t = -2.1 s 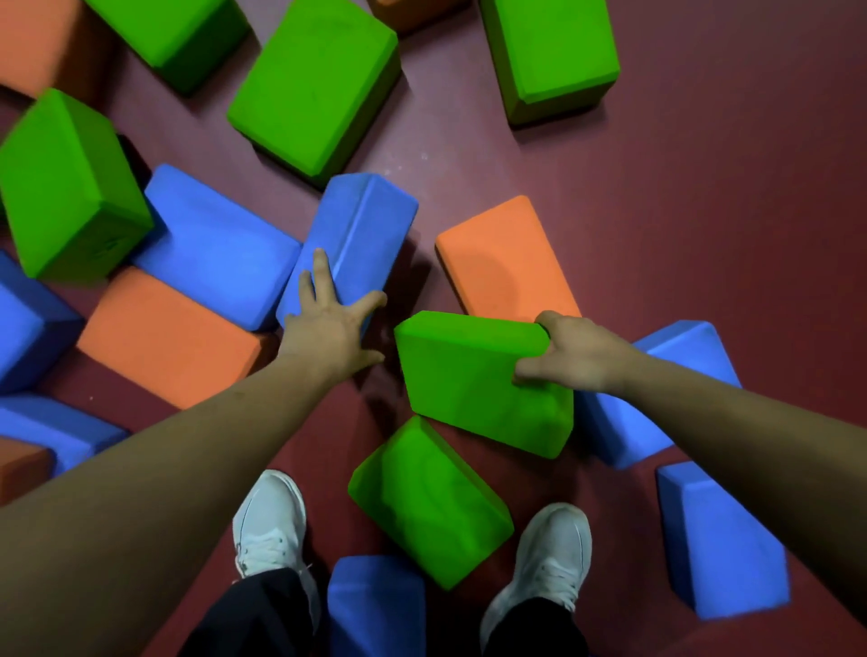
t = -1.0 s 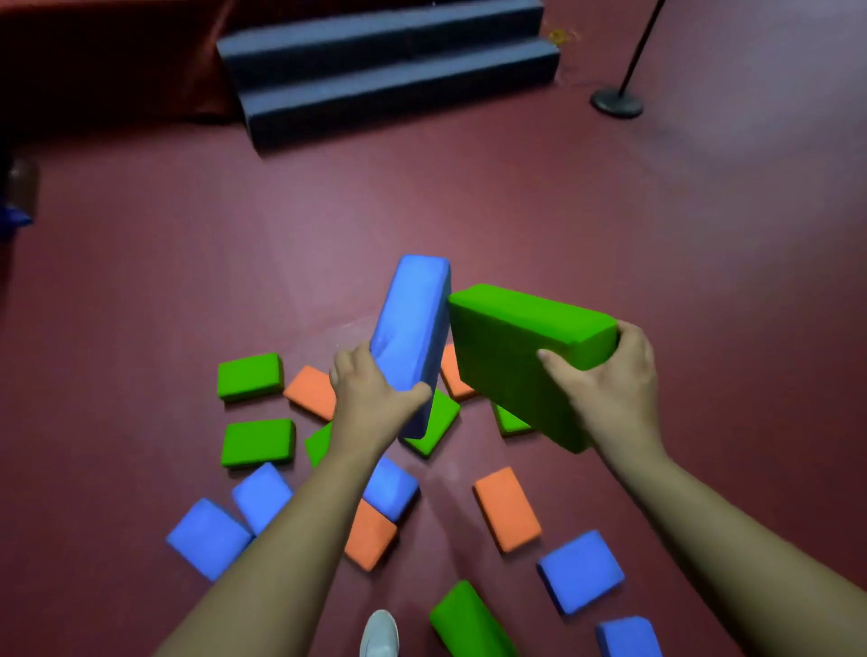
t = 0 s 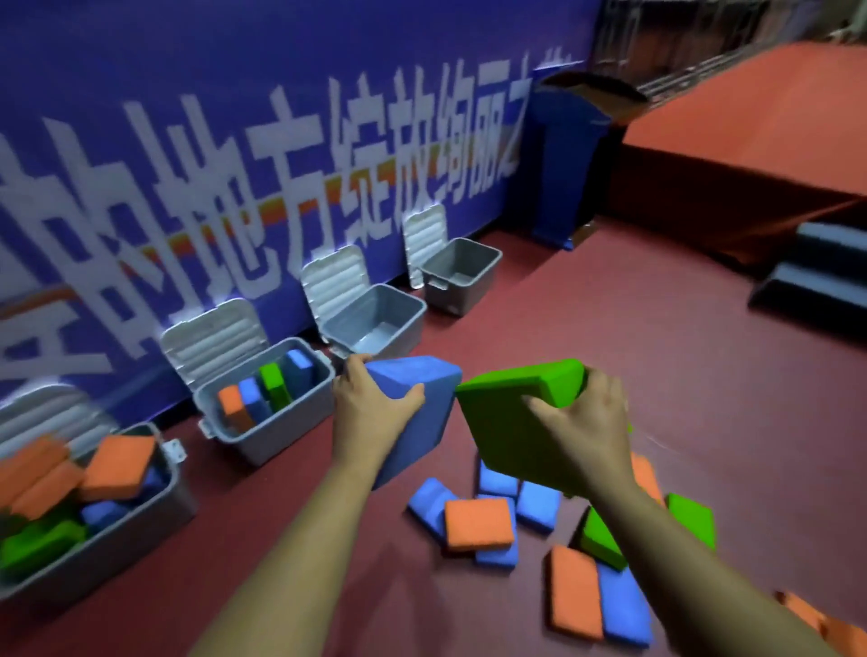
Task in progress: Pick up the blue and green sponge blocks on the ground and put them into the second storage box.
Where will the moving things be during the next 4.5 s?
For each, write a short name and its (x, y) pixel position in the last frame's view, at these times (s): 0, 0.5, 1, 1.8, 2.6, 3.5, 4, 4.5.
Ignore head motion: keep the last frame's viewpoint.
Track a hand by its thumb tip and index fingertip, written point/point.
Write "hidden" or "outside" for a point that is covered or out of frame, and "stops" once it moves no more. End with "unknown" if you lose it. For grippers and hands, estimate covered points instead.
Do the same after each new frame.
blue sponge block: (417, 406) (73, 361) (119, 282) (189, 336) (219, 383) (234, 406) (244, 418) (235, 414)
green sponge block: (522, 420) (204, 329) (227, 276) (232, 310) (247, 372) (248, 390) (259, 402) (255, 404)
left hand: (419, 386)/(370, 360) (95, 361)/(42, 351) (129, 286)/(91, 282) (192, 335)/(172, 344) (219, 368)/(211, 386) (234, 409)/(228, 400) (241, 419)/(234, 410) (203, 333)/(201, 334)
right hand: (529, 399)/(577, 381) (217, 320)/(252, 296) (234, 272)/(256, 258) (234, 308)/(249, 296) (236, 363)/(248, 363) (246, 380)/(250, 381) (257, 395)/(265, 397) (242, 313)/(255, 314)

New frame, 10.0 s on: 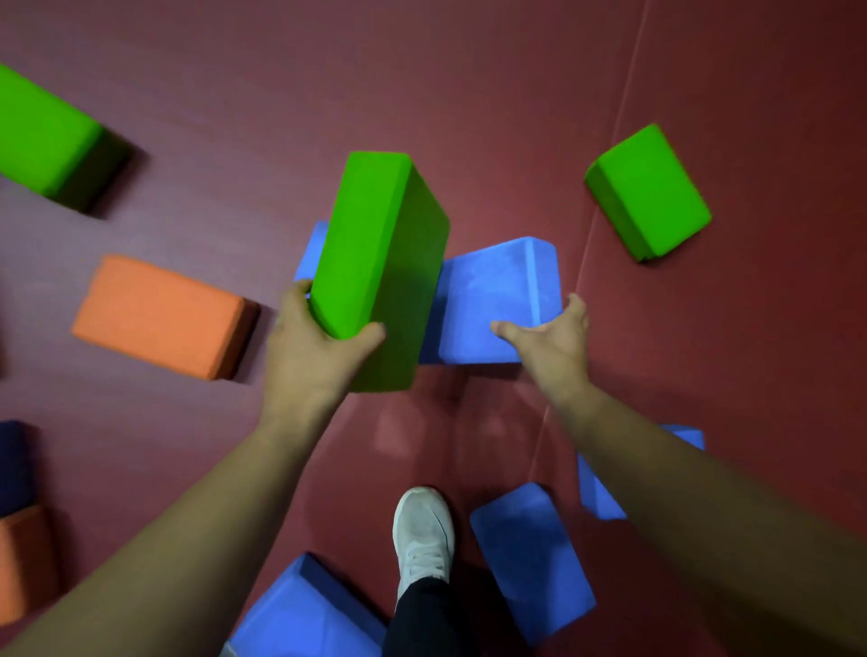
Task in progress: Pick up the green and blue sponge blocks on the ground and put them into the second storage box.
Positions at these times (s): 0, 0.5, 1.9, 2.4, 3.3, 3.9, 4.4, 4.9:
green sponge block: (382, 268) hidden hidden hidden hidden hidden outside outside
blue sponge block: (493, 302) hidden hidden hidden hidden hidden outside outside

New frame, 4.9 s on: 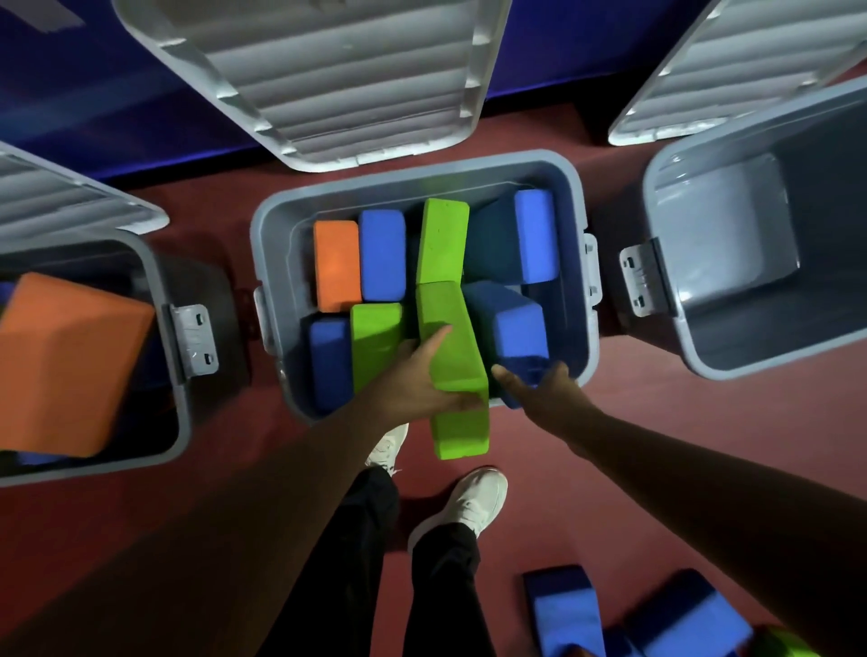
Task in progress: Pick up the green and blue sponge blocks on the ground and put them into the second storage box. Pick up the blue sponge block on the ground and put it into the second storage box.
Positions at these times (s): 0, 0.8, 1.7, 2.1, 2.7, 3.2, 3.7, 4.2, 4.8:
green sponge block: (454, 368) (482, 356) (469, 352) (446, 354) (446, 354) (446, 354) (446, 354) hidden hidden
blue sponge block: (509, 336) (505, 315) (505, 315) (505, 315) (505, 315) (505, 315) (505, 315) hidden hidden
left hand: (483, 406)/(454, 326) (456, 326)/(446, 353) (447, 323)/(435, 305) (421, 294)/(411, 283) unknown
right hand: (484, 364)/(537, 376) (504, 407)/(490, 327) (489, 370)/(487, 323) (504, 340)/(527, 301) unknown

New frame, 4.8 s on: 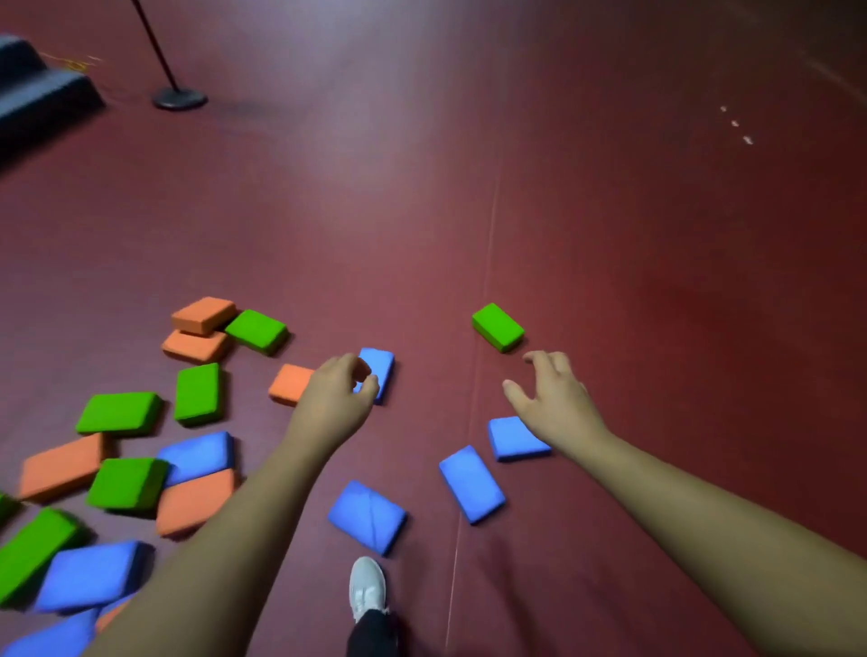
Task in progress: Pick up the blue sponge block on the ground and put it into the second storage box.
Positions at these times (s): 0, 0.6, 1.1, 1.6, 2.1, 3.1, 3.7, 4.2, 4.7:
blue sponge block: (471, 484) (471, 484) (471, 480) (490, 438) (490, 413) (425, 222) (261, 132) outside hidden
blue sponge block: (518, 436) (518, 436) (518, 436) (518, 436) (523, 437) (499, 264) (377, 150) (121, 287) hidden
left hand: (368, 379)/(365, 383) (456, 405)/(451, 409) (466, 475)/(458, 481) (479, 430)/(470, 429) (492, 423)/(473, 421) (425, 237)/(388, 219) (267, 158)/(192, 145) outside unknown
right hand: (506, 386)/(525, 363) (498, 401)/(508, 394) (485, 467)/(493, 468) (496, 429)/(498, 439) (526, 436)/(552, 440) (504, 262)/(540, 247) (395, 151)/(423, 118) (161, 288)/(155, 212) unknown

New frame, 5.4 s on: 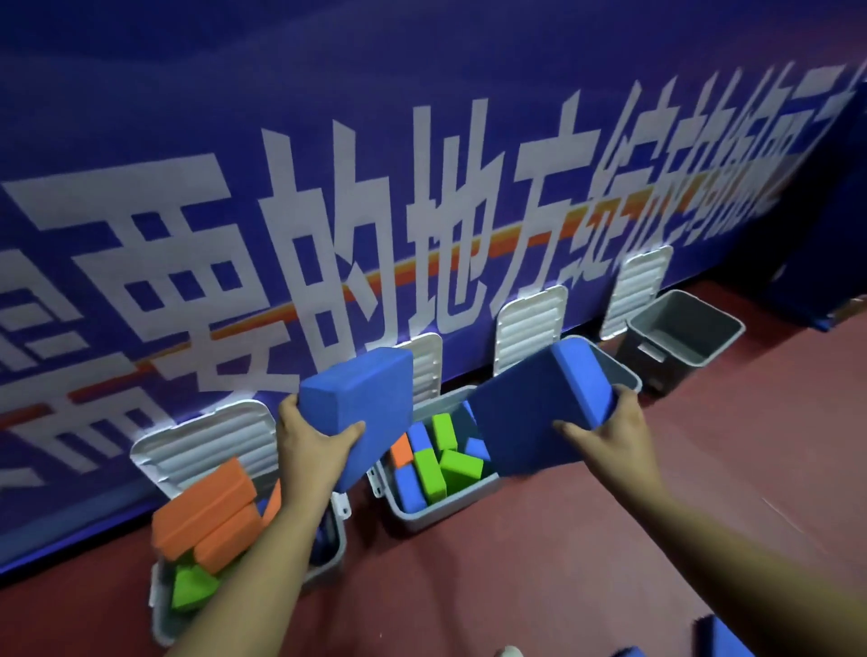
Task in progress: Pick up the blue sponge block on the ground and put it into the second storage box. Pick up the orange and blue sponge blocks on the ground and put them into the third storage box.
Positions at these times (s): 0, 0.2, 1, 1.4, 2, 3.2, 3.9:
blue sponge block: (360, 409) (401, 369) (426, 400) (423, 434) (470, 342) hidden hidden
blue sponge block: (539, 408) (523, 356) (468, 399) (467, 435) (495, 339) hidden hidden
left hand: (360, 422)/(304, 395) (397, 387)/(356, 361) (436, 428)/(431, 400) (433, 452)/(425, 448) (522, 300)/(512, 299) outside outside
right hand: (556, 425)/(599, 392) (541, 375)/(557, 361) (477, 424)/(476, 402) (467, 465)/(474, 454) (551, 312)/(569, 312) outside outside

